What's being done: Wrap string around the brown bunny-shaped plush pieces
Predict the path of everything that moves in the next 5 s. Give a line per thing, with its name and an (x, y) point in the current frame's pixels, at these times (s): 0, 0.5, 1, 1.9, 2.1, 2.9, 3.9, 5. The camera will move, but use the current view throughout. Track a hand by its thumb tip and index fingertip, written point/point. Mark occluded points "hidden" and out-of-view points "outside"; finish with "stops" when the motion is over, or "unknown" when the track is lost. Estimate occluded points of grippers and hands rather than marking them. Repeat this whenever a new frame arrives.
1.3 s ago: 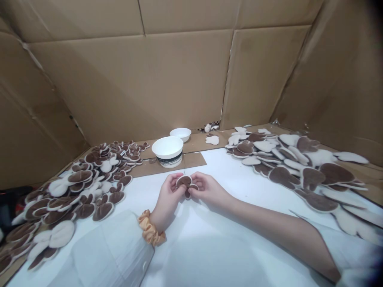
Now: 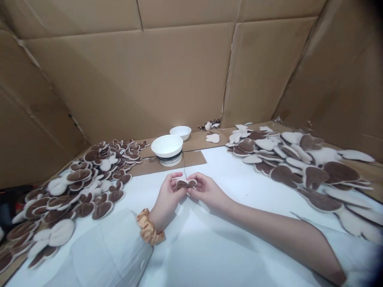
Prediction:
left hand: (190, 187)/(182, 175) (189, 187)/(181, 175) (191, 186)/(183, 176) (185, 185)/(180, 173) (187, 185)/(181, 172) (184, 183)/(182, 174) (183, 183)/(187, 181) (180, 184)/(183, 180)
right hand: (187, 191)/(188, 184) (190, 190)/(193, 188) (194, 187)/(194, 190) (190, 191)/(190, 190) (190, 189)/(192, 188) (189, 185)/(192, 185) (192, 189)/(193, 186) (191, 188)/(194, 187)

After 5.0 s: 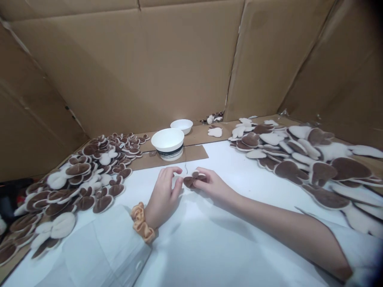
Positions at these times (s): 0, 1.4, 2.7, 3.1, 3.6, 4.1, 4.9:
left hand: (181, 179)/(184, 175) (189, 186)/(188, 186) (186, 183)/(184, 187) (188, 184)/(189, 182) (187, 183)/(185, 177) (185, 181)/(184, 174) (182, 179)/(183, 175)
right hand: (193, 184)/(196, 183) (191, 186)/(195, 185) (191, 183)/(193, 182) (196, 182)/(198, 183) (197, 181)/(195, 182) (193, 189)/(188, 176) (193, 180)/(195, 180)

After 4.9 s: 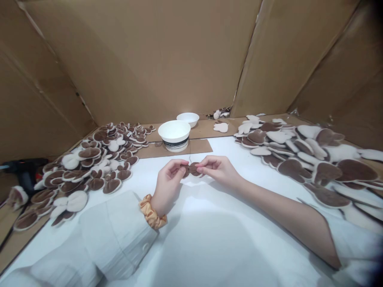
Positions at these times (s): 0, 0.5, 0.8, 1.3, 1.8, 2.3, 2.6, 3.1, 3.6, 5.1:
left hand: (188, 168)/(188, 164) (185, 166)/(185, 161) (186, 166)/(186, 162) (187, 167)/(188, 163) (189, 171)/(191, 162) (188, 171)/(188, 177) (185, 164)/(188, 160) (188, 169)/(186, 161) (189, 170)/(184, 165) (190, 173)/(191, 173)
right hand: (198, 170)/(200, 170) (199, 171)/(194, 162) (199, 167)/(197, 164) (197, 172)/(193, 164) (197, 173)/(192, 161) (197, 180)/(188, 170) (196, 173)/(193, 162) (195, 176)/(192, 162) (199, 165)/(199, 164) (199, 172)/(196, 169)

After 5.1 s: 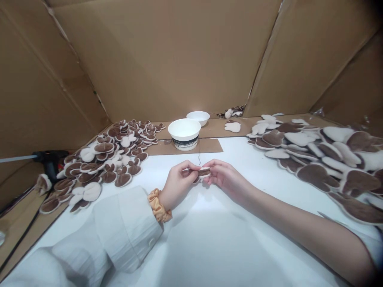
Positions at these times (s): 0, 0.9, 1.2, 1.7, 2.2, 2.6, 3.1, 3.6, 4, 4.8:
left hand: (200, 172)/(200, 172) (201, 170)/(199, 169) (199, 168)/(196, 162) (198, 165)/(199, 173) (199, 164)/(199, 174) (199, 166)/(203, 170) (204, 172)/(207, 172) (203, 168)/(205, 176) (203, 171)/(204, 171) (200, 172)/(198, 166)
right hand: (208, 172)/(206, 169) (204, 175)/(203, 170) (205, 173)/(206, 163) (206, 173)/(207, 169) (205, 174)/(207, 173) (209, 171)/(209, 172) (209, 170)/(207, 171) (209, 177)/(206, 177) (208, 167)/(204, 160) (210, 174)/(208, 174)

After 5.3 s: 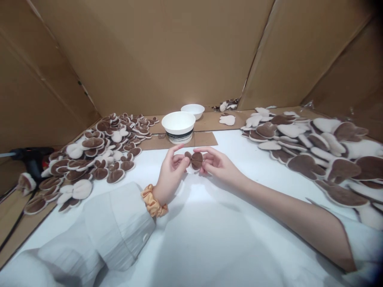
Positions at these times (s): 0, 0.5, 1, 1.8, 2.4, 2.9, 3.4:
brown bunny-shaped plush piece: (195, 160) (194, 160) (193, 163) (182, 160) (97, 149) (75, 157) (75, 157)
left hand: (190, 159)/(185, 147) (189, 158)/(188, 151) (192, 160)/(195, 159) (185, 156)/(184, 152) (102, 151)/(99, 147) (73, 154)/(72, 151) (63, 154)/(63, 153)
right hand: (204, 166)/(195, 152) (202, 166)/(197, 153) (198, 167)/(199, 160) (200, 159)/(201, 158) (199, 162)/(199, 167) (197, 164)/(199, 172) (199, 165)/(200, 173)

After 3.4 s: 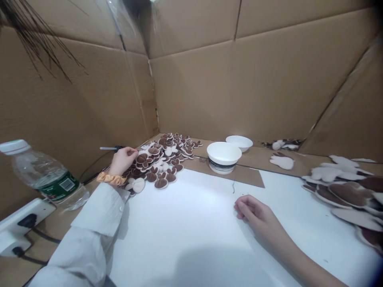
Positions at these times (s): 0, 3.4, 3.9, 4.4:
right hand: (240, 202)/(240, 212) (285, 171)/(280, 160) stops

